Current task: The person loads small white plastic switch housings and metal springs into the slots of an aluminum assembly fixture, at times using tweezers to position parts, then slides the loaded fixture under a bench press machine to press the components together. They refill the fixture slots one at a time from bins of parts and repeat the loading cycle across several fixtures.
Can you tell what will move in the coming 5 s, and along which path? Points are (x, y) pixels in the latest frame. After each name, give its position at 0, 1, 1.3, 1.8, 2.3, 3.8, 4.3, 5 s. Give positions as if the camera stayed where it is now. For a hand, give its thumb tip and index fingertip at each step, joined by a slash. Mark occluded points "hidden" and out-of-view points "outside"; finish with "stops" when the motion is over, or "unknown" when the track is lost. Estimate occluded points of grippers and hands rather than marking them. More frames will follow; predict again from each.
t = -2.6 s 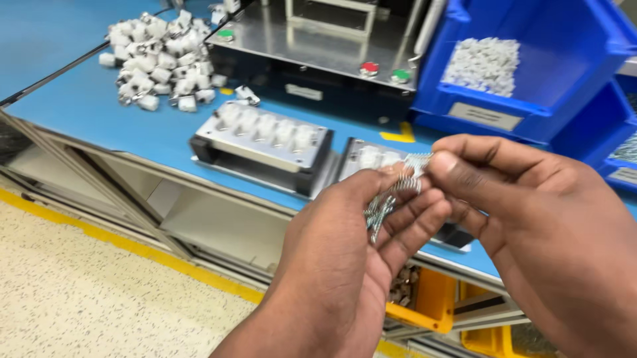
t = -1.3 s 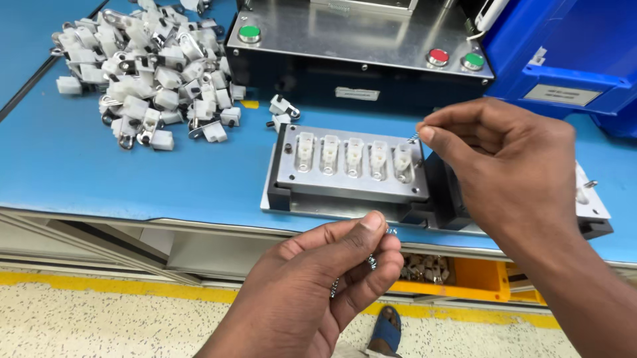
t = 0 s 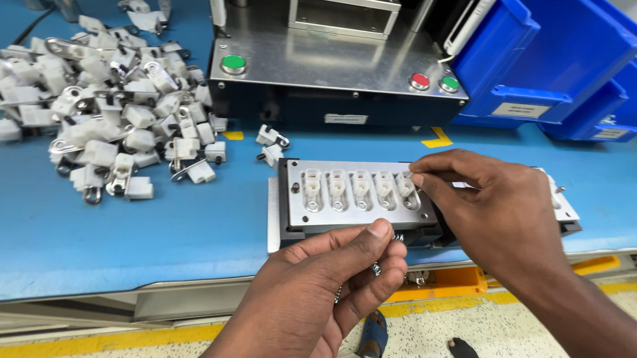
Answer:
bunch of metal springs: (374, 266) (392, 257) (390, 249) (329, 266) (321, 254) (349, 227) (327, 224) (346, 223)
small metal spring: hidden (422, 215) (414, 182) (385, 174) stops
small metal spring: hidden hidden hidden hidden hidden (414, 229) (405, 223) (377, 166)
left hand: (374, 230)/(389, 239) (402, 198)/(423, 221) (396, 197)/(419, 223) (347, 251)/(356, 252) (350, 241)/(356, 243) (400, 207)/(404, 212) (385, 208)/(387, 212) (356, 219)/(372, 230)
right hand: (420, 184)/(420, 168) (444, 221)/(436, 208) (428, 181)/(427, 167) (402, 178)/(403, 163) (396, 182)/(399, 168) (439, 210)/(415, 219) (409, 219)/(392, 236) (401, 165)/(415, 153)

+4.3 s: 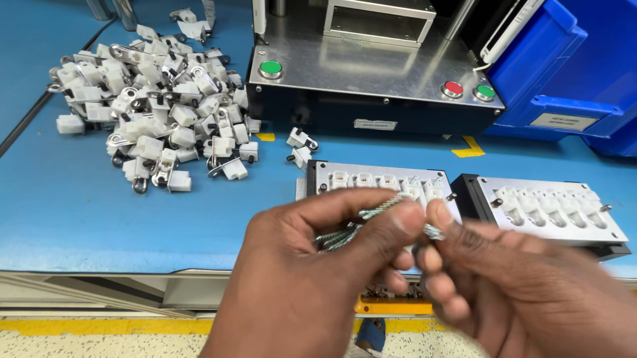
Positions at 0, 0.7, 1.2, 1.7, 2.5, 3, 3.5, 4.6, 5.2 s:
bunch of metal springs: (353, 227) (372, 227) (360, 227) (368, 201) (356, 211) (347, 209) (361, 231) (321, 212) (335, 227)
small metal spring: (432, 232) (406, 174) (393, 182) (382, 179) stops
small metal spring: hidden hidden hidden hidden hidden hidden (363, 229) (342, 178) (337, 175)
left hand: (412, 214)/(414, 219) (382, 224)/(397, 236) (356, 229)/(369, 231) (359, 208)/(366, 219) (341, 221)/(357, 234) (332, 213)/(348, 217) (336, 231)/(361, 244) (299, 214)/(331, 226) (313, 226)/(338, 241)
right hand: (436, 228)/(418, 245) (431, 174)/(445, 163) (409, 192)/(417, 180) (423, 198)/(420, 174) (386, 179)/(386, 163) (383, 185)/(377, 169) (379, 236)/(373, 219) (357, 185)/(358, 167) (352, 185)/(348, 169)

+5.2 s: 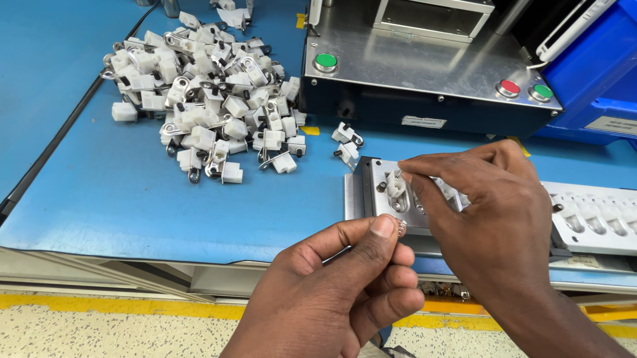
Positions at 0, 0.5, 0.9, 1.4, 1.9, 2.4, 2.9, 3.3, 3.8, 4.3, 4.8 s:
bunch of metal springs: (400, 227) (428, 223) (471, 265) (519, 311) (511, 281) (503, 238) (514, 255) (499, 283) (572, 264) (575, 277) (560, 270)
small metal spring: hidden hidden (543, 222) (551, 191) (541, 193) (562, 196) stops
small metal spring: hidden hidden hidden hidden hidden hidden (520, 244) (528, 261) (610, 195) (557, 194) (563, 195)
left hand: (380, 225)/(400, 240) (411, 218)/(426, 242) (532, 220)/(519, 255) (520, 277)/(508, 261) (498, 260)/(496, 233) (488, 230)/(499, 204) (504, 237)/(511, 243) (505, 246)/(517, 258) (550, 235)/(569, 248) (564, 246)/(565, 255) (547, 249)/(547, 254)
right hand: (413, 185)/(410, 168) (467, 200)/(460, 176) (572, 214)/(566, 199) (568, 195)/(565, 185) (558, 203)/(552, 184) (524, 254)/(509, 216) (529, 267)/(517, 231) (543, 280)/(532, 240) (622, 193)/(624, 180) (571, 199)/(567, 186) (575, 199)/(573, 188)

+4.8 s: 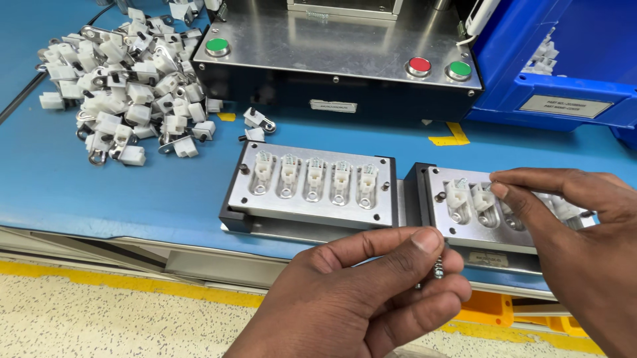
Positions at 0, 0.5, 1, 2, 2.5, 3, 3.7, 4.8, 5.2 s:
bunch of metal springs: (436, 266) (392, 231) (428, 239) (453, 218) (460, 234) (468, 253) (470, 214) hidden hidden
small metal spring: hidden hidden (469, 242) (504, 190) (509, 190) (514, 190) stops
small metal spring: hidden hidden hidden hidden hidden (522, 225) (536, 193) (542, 194) (542, 194)
left hand: (418, 242)/(434, 249) (386, 242)/(403, 244) (435, 251)/(449, 262) (455, 229)/(460, 235) (467, 236)/(464, 246) (452, 224)/(477, 238) (461, 219)/(478, 227) (573, 248)/(543, 264) (519, 225)/(514, 242)
right hand: (500, 192)/(503, 179) (500, 197)/(503, 183) (516, 254)/(502, 225) (519, 194)/(514, 184) (518, 215)/(512, 184) (553, 238)/(552, 221) (539, 202)/(549, 192) (586, 256)/(556, 241) (582, 188)/(583, 180)

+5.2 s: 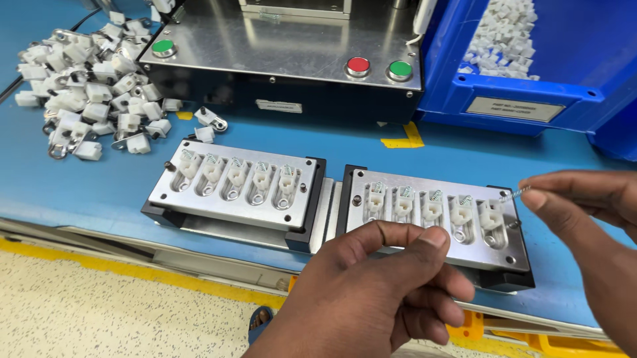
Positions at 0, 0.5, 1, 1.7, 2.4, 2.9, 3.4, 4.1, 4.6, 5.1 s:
small metal spring: (512, 195) (499, 207) (493, 210) (493, 210) (493, 210) (493, 210) (493, 210) hidden hidden hidden
handful of white plastic caps: hidden hidden hidden hidden hidden (512, 2) (420, 78) (197, 262) (152, 244) (163, 265)
small white plastic cap: hidden hidden hidden hidden hidden hidden hidden hidden (204, 186) (223, 144)
left hand: (437, 235)/(440, 253) (403, 234)/(419, 240) (433, 142)/(472, 183) outside (515, 72)/(481, 86) outside unknown
right hand: (531, 198)/(537, 190) (511, 216)/(516, 204) (535, 235)/(548, 209) outside outside outside outside (259, 185)/(266, 175) (216, 170)/(236, 174) (221, 151)/(246, 150)

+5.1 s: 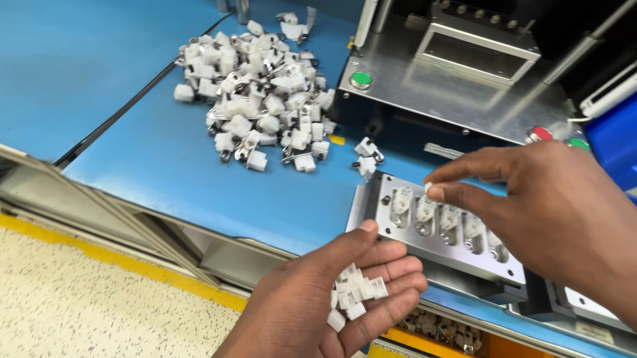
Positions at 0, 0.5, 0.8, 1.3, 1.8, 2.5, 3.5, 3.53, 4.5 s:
handful of white plastic caps: (353, 295) (327, 286) (324, 259) (369, 265) (404, 275) (351, 262) (400, 274) (403, 274) (375, 277)
small white plastic cap: (430, 188) (406, 199) (409, 200) (402, 199) stops
small white plastic cap: hidden hidden hidden (416, 221) (444, 227) (428, 206) stops
small white plastic cap: hidden hidden hidden hidden hidden hidden (453, 226) (458, 227) (453, 210)
left hand: (360, 236)/(364, 250) (325, 230)/(345, 246) (311, 205)/(354, 215) (386, 216)/(402, 231) (422, 225)/(433, 250) (360, 219)/(372, 238) (430, 227)/(438, 240) (436, 226)/(443, 240) (396, 221)/(406, 238)
right hand: (426, 194)/(432, 194) (424, 202)/(430, 198) (415, 193)/(432, 186) (435, 223)/(425, 217) (459, 236)/(458, 226) (439, 217)/(445, 205) (467, 236)/(464, 219) (472, 237)/(468, 220) (460, 222)/(467, 215)

